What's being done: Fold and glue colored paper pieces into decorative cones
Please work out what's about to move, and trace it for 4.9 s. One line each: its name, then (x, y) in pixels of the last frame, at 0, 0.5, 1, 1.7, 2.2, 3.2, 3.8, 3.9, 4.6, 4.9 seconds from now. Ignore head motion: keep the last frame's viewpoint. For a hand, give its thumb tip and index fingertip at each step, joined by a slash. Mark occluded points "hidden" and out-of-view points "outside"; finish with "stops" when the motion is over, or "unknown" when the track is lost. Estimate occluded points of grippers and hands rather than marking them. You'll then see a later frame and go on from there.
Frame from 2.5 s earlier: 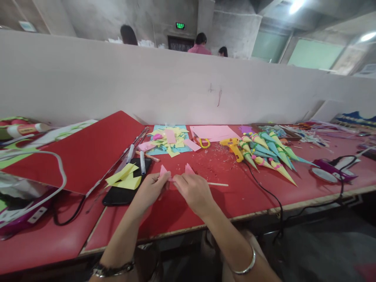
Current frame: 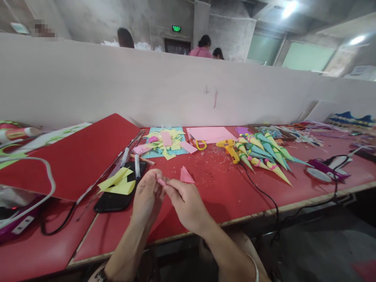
thin wooden stick: (185, 202) (177, 220) (166, 245) (198, 175) (198, 176) (195, 179) (196, 183) stops
folded pink paper triangle: (161, 183) (149, 196) (135, 212) (161, 174) (165, 182) stops
folded pink paper triangle: (186, 175) (186, 175) (186, 175) (186, 175) (182, 171) (173, 169) stops

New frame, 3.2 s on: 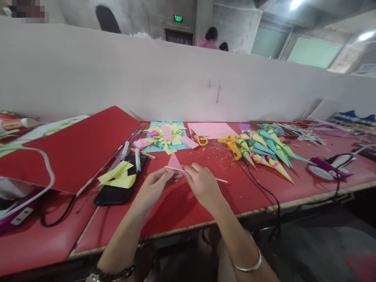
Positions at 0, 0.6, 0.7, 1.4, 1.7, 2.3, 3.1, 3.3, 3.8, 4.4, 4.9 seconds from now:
thin wooden stick: (196, 174) (198, 178) (199, 179) (196, 179) (197, 180) (197, 179) (197, 178) (196, 179) (196, 182) (194, 185) (200, 186)
folded pink paper triangle: (174, 164) (176, 164) (176, 164) (175, 165) (176, 165) (175, 163) (175, 164) (176, 165) (171, 170) (169, 171) (172, 170)
left hand: (176, 171)/(179, 174) (179, 169)/(180, 177) (179, 169)/(181, 178) (177, 169)/(179, 177) (178, 170)/(179, 177) (180, 170)/(181, 175) (179, 173)/(180, 179) (178, 173)/(178, 181) (171, 173)/(173, 183) (168, 176)/(168, 195) (171, 174)/(167, 191)
right hand: (185, 172)/(182, 169) (184, 172)/(188, 186) (185, 172)/(191, 188) (184, 175)/(185, 186) (184, 176)/(184, 181) (183, 175)/(180, 176) (184, 174)/(181, 176) (183, 174)/(179, 174) (181, 178)/(182, 189) (177, 181)/(178, 191) (177, 182)/(180, 185)

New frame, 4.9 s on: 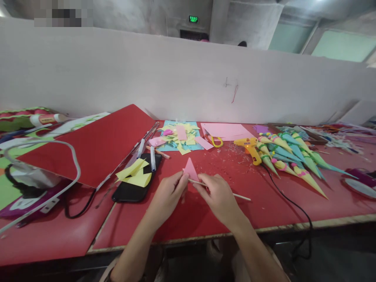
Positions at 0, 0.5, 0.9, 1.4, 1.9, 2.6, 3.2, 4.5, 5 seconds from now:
thin wooden stick: (218, 190) (222, 187) (219, 189) (221, 188) (225, 186) (218, 186) (219, 185) (222, 187) (218, 194)
folded pink paper triangle: (190, 170) (195, 169) (191, 168) (195, 167) (200, 163) (195, 166) (194, 167) (186, 172) (185, 174)
bunch of yellow paper pieces: (135, 173) (135, 173) (140, 166) (137, 172) stops
left hand: (189, 174)/(184, 192) (169, 168)/(165, 163) (155, 172)/(139, 165) (160, 167)/(143, 152) (204, 173)/(204, 176) (196, 172)/(196, 177) (197, 172)/(196, 179) (183, 170)/(183, 188) (182, 173)/(184, 188)
right hand: (194, 183)/(196, 186) (202, 178)/(204, 189) (198, 179)/(198, 187) (202, 177)/(203, 187) (207, 175)/(203, 184) (199, 180)/(193, 179) (200, 178)/(196, 183) (196, 181)/(194, 178) (192, 185)/(190, 190)

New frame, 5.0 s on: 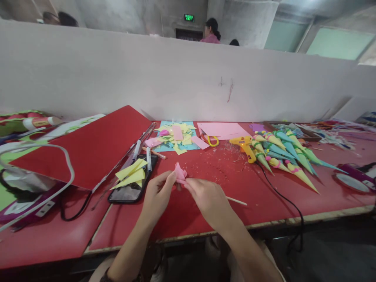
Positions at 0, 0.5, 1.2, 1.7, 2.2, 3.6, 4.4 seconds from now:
thin wooden stick: (213, 193) (208, 194) (209, 188) (209, 197) (205, 188) (207, 203) (219, 179)
folded pink paper triangle: (180, 174) (182, 177) (178, 176) (177, 189) (176, 179) (174, 198) (182, 171)
left hand: (176, 173)/(178, 189) (184, 184)/(189, 187) (182, 179)/(181, 182) (184, 192)/(184, 196) (182, 180)/(180, 183) (176, 199)/(176, 219) (178, 166)/(184, 168)
right hand: (187, 185)/(185, 190) (189, 188)/(191, 202) (186, 185)/(182, 185) (186, 195)/(190, 213) (185, 185)/(182, 194) (185, 201)/(190, 217) (198, 176)/(192, 173)

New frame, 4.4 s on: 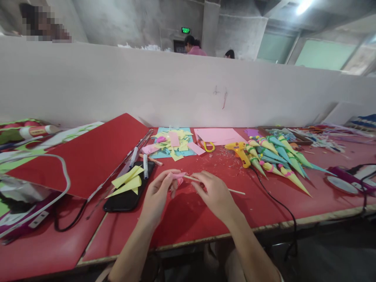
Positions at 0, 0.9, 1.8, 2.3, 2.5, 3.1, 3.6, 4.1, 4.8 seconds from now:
thin wooden stick: (213, 185) (212, 172) stops
folded pink paper triangle: (177, 178) (188, 184) (185, 178) (181, 175) (182, 176) (183, 177) (180, 180) (181, 178) (184, 179)
left hand: (174, 174)/(180, 175) (189, 189)/(192, 179) (188, 183)/(191, 179) (184, 180)/(184, 172) (183, 180)/(183, 170) (183, 182)/(184, 170) (182, 181)/(183, 171) stops
right hand: (194, 182)/(188, 179) (195, 177)/(194, 175) (193, 187)/(188, 182) (192, 182)/(186, 182) (192, 181)/(188, 182) (189, 186)/(189, 189) (190, 187)/(188, 190) (190, 186)/(189, 192) (196, 183)/(193, 188)

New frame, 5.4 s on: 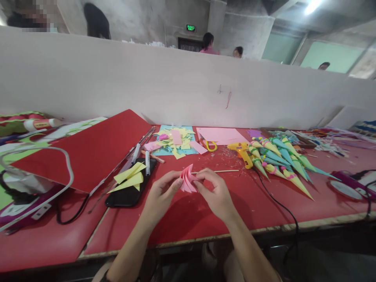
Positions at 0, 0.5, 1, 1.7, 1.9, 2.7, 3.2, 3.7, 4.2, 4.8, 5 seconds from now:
folded pink paper triangle: (187, 179) (187, 179) (187, 178) (191, 180) (188, 177) (182, 180) (183, 182) (183, 182) (192, 201) (181, 186) (183, 187)
yellow hot glue gun: (241, 151) (241, 151) (241, 151) (241, 151) (241, 151) (241, 151) (241, 151) (241, 151) (239, 149) (241, 146) (230, 162)
left hand: (183, 178)/(189, 178) (180, 179)/(186, 178) (185, 182)/(187, 171) (178, 180)/(184, 180) (177, 177)/(181, 173) (181, 185)/(181, 194) (179, 183)/(179, 196) (176, 183)/(179, 192) (182, 194)/(187, 197) (174, 181)/(176, 190) (174, 182)/(179, 181)
right hand: (195, 181)/(192, 184) (197, 182)/(192, 184) (197, 181)/(190, 179) (204, 177)/(196, 175) (204, 177)/(196, 174) (197, 181)/(191, 181) (206, 173)/(199, 167) (246, 161)/(252, 155) (243, 158)/(242, 155) (231, 159)/(242, 162) (220, 170)/(232, 177)

